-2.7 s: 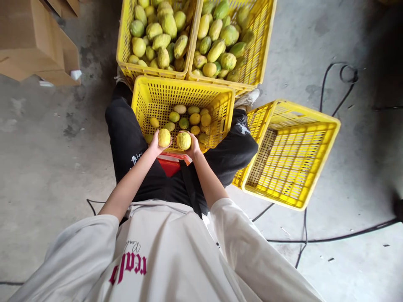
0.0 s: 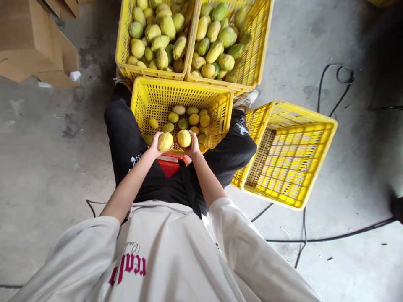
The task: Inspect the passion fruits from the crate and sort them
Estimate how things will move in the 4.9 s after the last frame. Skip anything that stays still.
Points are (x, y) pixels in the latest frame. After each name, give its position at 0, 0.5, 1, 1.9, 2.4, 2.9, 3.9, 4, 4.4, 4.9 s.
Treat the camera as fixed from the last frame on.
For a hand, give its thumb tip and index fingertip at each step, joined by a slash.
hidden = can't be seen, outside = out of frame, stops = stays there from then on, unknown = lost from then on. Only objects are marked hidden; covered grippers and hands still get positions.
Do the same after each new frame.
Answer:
oval yellow passion fruit: (165, 142) (165, 144) (161, 137) (189, 128) stops
ridged yellow passion fruit: (184, 138) (179, 142) (183, 138) (186, 143) (186, 143) (186, 143) (184, 146) (184, 146) (177, 136) (192, 123)
pale green passion fruit: (168, 128) (168, 128) (168, 128) (168, 128) (168, 128) (168, 128) (167, 133) (167, 132) (167, 126) (171, 119)
left hand: (163, 131)/(170, 134) (170, 134)/(169, 138) (172, 126)/(165, 127) outside (180, 79)/(178, 69) (164, 128)/(166, 124) (173, 137)/(168, 132) unknown
right hand: (188, 130)/(183, 132) (177, 131)/(177, 136) (183, 129)/(185, 127) (283, 12)/outside (196, 109)/(195, 97) (187, 136)/(186, 135) (179, 141)/(186, 137) (179, 141)/(186, 136) (174, 139)/(180, 136) (190, 123)/(187, 121)

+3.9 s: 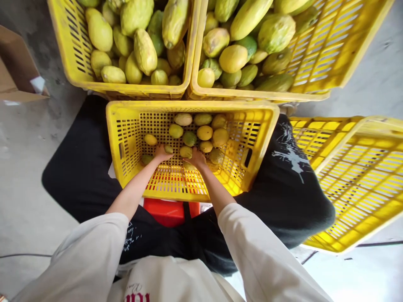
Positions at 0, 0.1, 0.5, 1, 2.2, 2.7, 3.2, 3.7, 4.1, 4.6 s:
ridged yellow passion fruit: (190, 164) (189, 164) (180, 158) (193, 211) (188, 208) (186, 208) (186, 199) stops
pale green passion fruit: (167, 149) (167, 149) (166, 147) (162, 192) (168, 186) (163, 189) (163, 184) (163, 190) (163, 184) (160, 188)
right hand: (183, 158)/(193, 149) (183, 158)/(192, 149) (176, 164)/(183, 155) (190, 215)/(188, 184) (200, 197)/(183, 185) (195, 193)/(186, 187) (195, 179)/(187, 183) (199, 178)/(189, 180) (197, 181)/(189, 181) (196, 180)/(187, 183)

